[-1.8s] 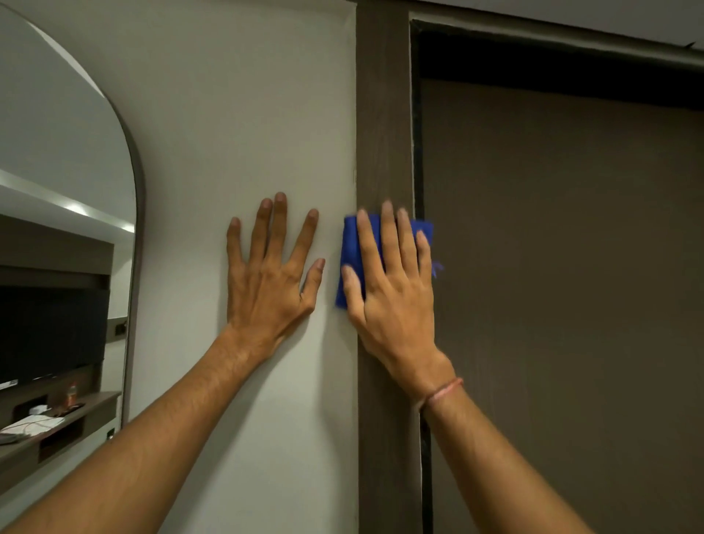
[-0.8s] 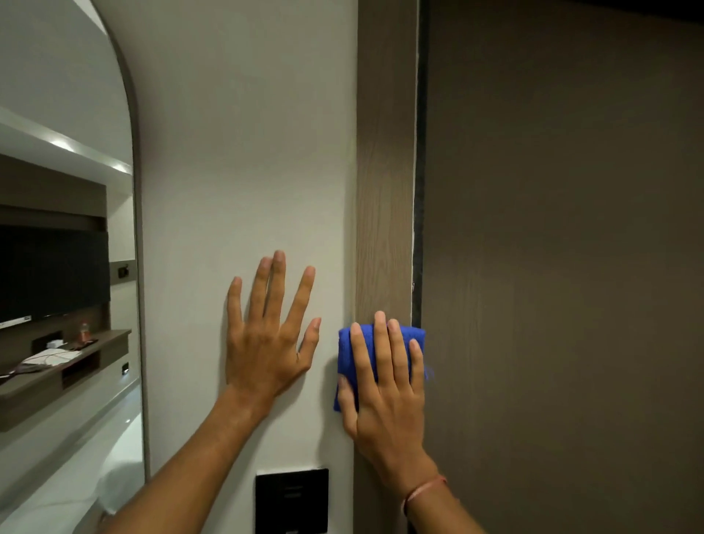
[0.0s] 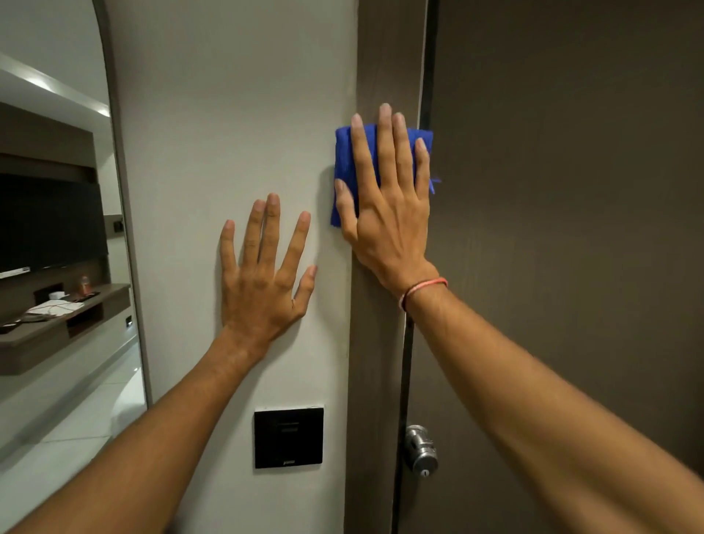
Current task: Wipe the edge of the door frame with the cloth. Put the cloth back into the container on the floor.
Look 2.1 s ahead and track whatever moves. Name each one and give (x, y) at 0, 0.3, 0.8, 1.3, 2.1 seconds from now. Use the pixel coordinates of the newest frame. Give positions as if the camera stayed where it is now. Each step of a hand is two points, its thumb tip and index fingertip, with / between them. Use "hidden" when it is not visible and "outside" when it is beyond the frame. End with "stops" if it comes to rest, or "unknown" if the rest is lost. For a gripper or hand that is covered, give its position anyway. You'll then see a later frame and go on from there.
blue cloth: (382, 176) (377, 320) (374, 329) (575, 388) outside
left hand: (311, 264)/(294, 213) (310, 264)/(295, 211) (355, 317)/(323, 308) (561, 367)/(537, 358) outside
right hand: (347, 184)/(370, 130) (346, 323)/(367, 274) (390, 316)/(410, 274) (630, 380)/(638, 379) outside

